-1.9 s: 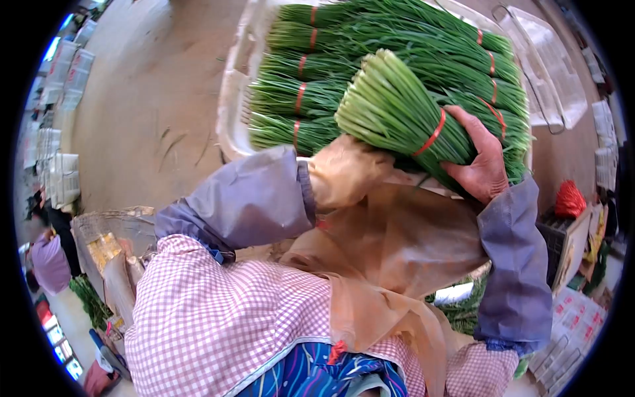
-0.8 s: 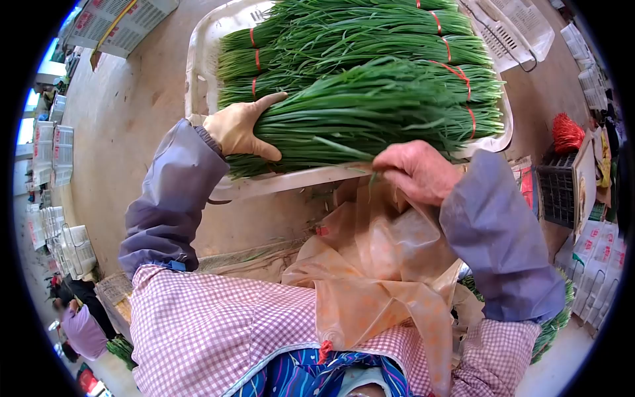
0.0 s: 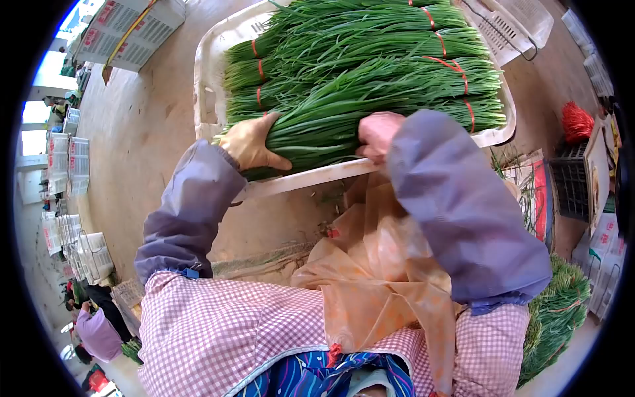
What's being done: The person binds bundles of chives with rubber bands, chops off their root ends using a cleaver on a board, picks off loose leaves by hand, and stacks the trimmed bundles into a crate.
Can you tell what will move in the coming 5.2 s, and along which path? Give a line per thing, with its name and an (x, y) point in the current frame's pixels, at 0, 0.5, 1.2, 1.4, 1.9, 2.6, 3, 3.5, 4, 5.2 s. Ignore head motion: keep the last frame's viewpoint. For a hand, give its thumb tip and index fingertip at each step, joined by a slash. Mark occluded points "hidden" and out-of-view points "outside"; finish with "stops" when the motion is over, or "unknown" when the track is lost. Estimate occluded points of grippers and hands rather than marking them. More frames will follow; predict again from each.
bundle of chives with red band: (322, 119) (312, 128) (325, 121) (331, 118) (338, 121) (344, 121) (336, 114) (351, 117) stops
bundle of chives with red band: hidden hidden hidden hidden hidden hidden (532, 373) (514, 393) (510, 383) (536, 296)
left hand: (285, 165)/(281, 118) (282, 161)/(281, 116) (285, 169)/(280, 117) (289, 169)/(280, 119) (294, 170)/(282, 119) (299, 164)/(293, 114) (279, 154)/(274, 113) (307, 142)/(299, 99) (461, 235)/(496, 201) (503, 274)/(524, 215)
right hand: (366, 153)/(372, 148) (364, 152)/(357, 150) (345, 151)/(349, 152) (382, 138)/(384, 138) (486, 144)/(485, 137) (385, 162)/(384, 162) (461, 174)/(458, 170) (512, 366)/(523, 362) (498, 368)/(518, 362) (466, 294)/(476, 285)

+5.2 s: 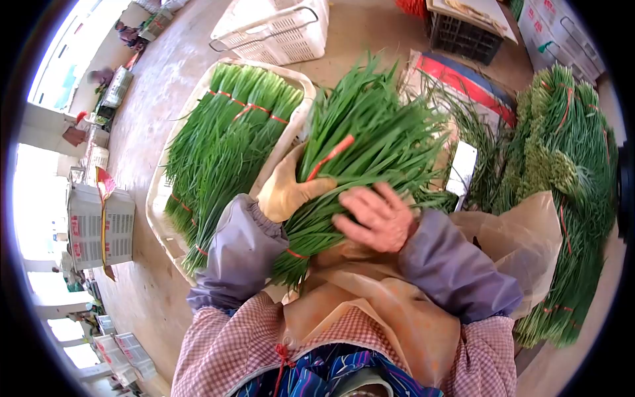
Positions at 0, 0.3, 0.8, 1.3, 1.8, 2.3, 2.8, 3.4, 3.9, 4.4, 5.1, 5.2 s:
bundle of chives with red band: (352, 169) (350, 176) (370, 184) (394, 180) (375, 177) (382, 176) (395, 181) (390, 179) (389, 172) (386, 170) (377, 173) (376, 172)
left hand: (334, 188)/(322, 135) (334, 174)/(320, 135) (348, 167)/(337, 143) (360, 167)/(343, 132) (345, 164)/(335, 142) (357, 168)/(341, 143) (375, 188)/(352, 138) (362, 173)/(348, 148) (360, 174)/(348, 146) (359, 168)/(354, 146) (346, 170)/(343, 147) (345, 170)/(340, 144)
right hand: (359, 227)/(339, 216) (473, 156)/(476, 135) (424, 159)/(429, 161) (377, 206)/(383, 181) (394, 215)/(400, 200) (385, 182)/(391, 178) (416, 170)/(414, 172) (418, 161)/(419, 144) (454, 122)/(452, 118) (380, 225)/(385, 204) (426, 171)/(433, 165) (453, 161)/(460, 151)

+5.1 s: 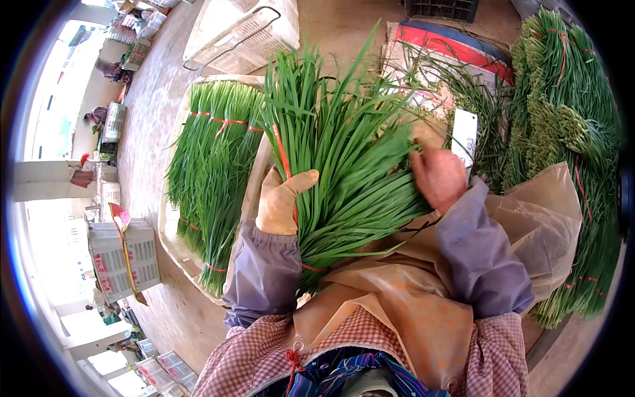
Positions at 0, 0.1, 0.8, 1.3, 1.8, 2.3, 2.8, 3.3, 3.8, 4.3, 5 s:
bundle of chives with red band: (337, 179) (337, 178) (337, 179) (342, 180) (334, 180) (346, 185) (343, 184) (347, 183) (349, 181) (353, 175) (354, 180)
left hand: (314, 176)/(309, 151) (313, 176)/(306, 148) (311, 175)/(304, 150) (314, 182)/(304, 152) (314, 185)/(308, 154) (323, 185)/(322, 162) (323, 183)/(320, 161) (328, 183)/(322, 157) (327, 183)/(325, 155) stops
right hand: (412, 155)/(420, 147) (441, 138)/(448, 126) (376, 207)/(388, 167) (443, 165)/(455, 135) (379, 224)/(386, 182) (436, 177)/(439, 160) (456, 139)/(448, 146) (424, 157)/(426, 162) (402, 131)/(403, 116) (462, 105)/(459, 95) (444, 127)/(450, 100)

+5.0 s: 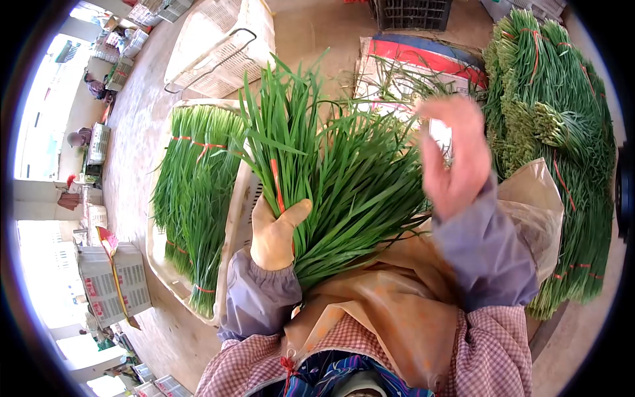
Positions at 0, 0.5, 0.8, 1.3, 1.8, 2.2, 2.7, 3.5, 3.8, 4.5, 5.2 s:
bundle of chives with red band: (327, 198) (292, 152) (349, 203) (344, 209) (330, 208) (344, 202) (346, 200) (336, 205) (336, 205) (342, 197) (347, 201)
left hand: (305, 202)/(301, 177) (299, 207)/(289, 177) (311, 339)/(332, 294) (304, 226)/(315, 183) (307, 231)/(315, 178) (305, 234)/(302, 173) (314, 236)/(313, 182) (315, 246)/(319, 200) (315, 247)/(327, 204) (316, 250)/(331, 208) (316, 251)/(336, 212)
right hand: (406, 143)/(410, 117) (341, 219)/(345, 178) (357, 222)/(360, 194) (473, 131)/(473, 123) (376, 225)/(378, 218) (523, 177)/(522, 164) (475, 216)/(474, 206) (421, 178)/(416, 176) (376, 194)/(382, 193) (372, 201)/(374, 199) (423, 197)/(425, 185)

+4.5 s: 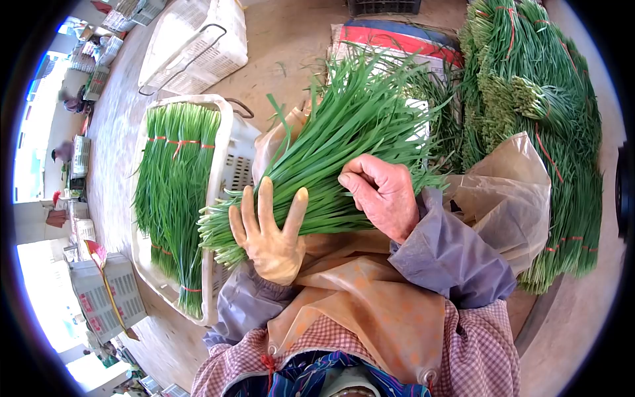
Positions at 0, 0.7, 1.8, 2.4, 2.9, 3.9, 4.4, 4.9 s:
bundle of chives with red band: (313, 179) (320, 183) (303, 192) (359, 135) (329, 125) (329, 134) stops
steel cleaver: (419, 121) (419, 121) (419, 121) (419, 121) (419, 121) (389, 112) (374, 111) (408, 107)
left hand: (293, 236)/(303, 190) (293, 237)/(308, 194) (299, 236)/(263, 182) (372, 134)/(349, 85) (358, 136)/(358, 106) (364, 141)/(355, 106) (363, 138)/(356, 107) (358, 144)/(350, 116)
right hand: (343, 180)/(346, 177) (397, 172)/(398, 159) (333, 223)/(343, 162) (371, 162)/(384, 110) (396, 151)/(397, 146) (398, 144)/(403, 144) (382, 143)/(384, 145) (404, 130)/(407, 133)

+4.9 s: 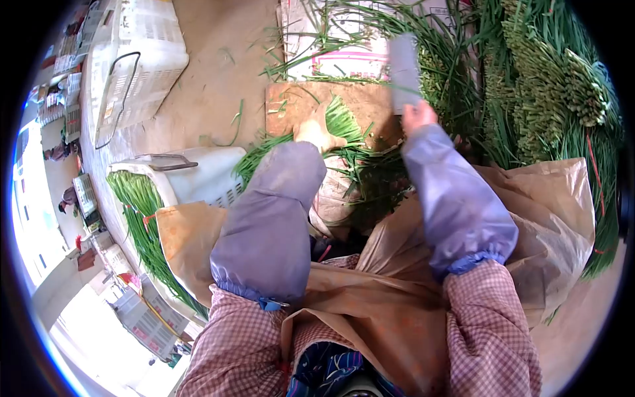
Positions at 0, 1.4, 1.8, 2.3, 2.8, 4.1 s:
bundle of chives with red band: (303, 139) (322, 127) (339, 251) (345, 307) (325, 324) (380, 302)
steel cleaver: (405, 75) (424, 143) stops
left hand: (342, 143)/(325, 102) (374, 129)/(343, 66) (406, 236)/(396, 179) (341, 307)/(386, 256) (389, 308)/(370, 274) (391, 323)/(406, 265)
right hand: (403, 104)/(408, 106) (419, 78)/(411, 75) (452, 220)/(463, 203) (537, 272)/(532, 257) (381, 361)/(385, 357) unknown

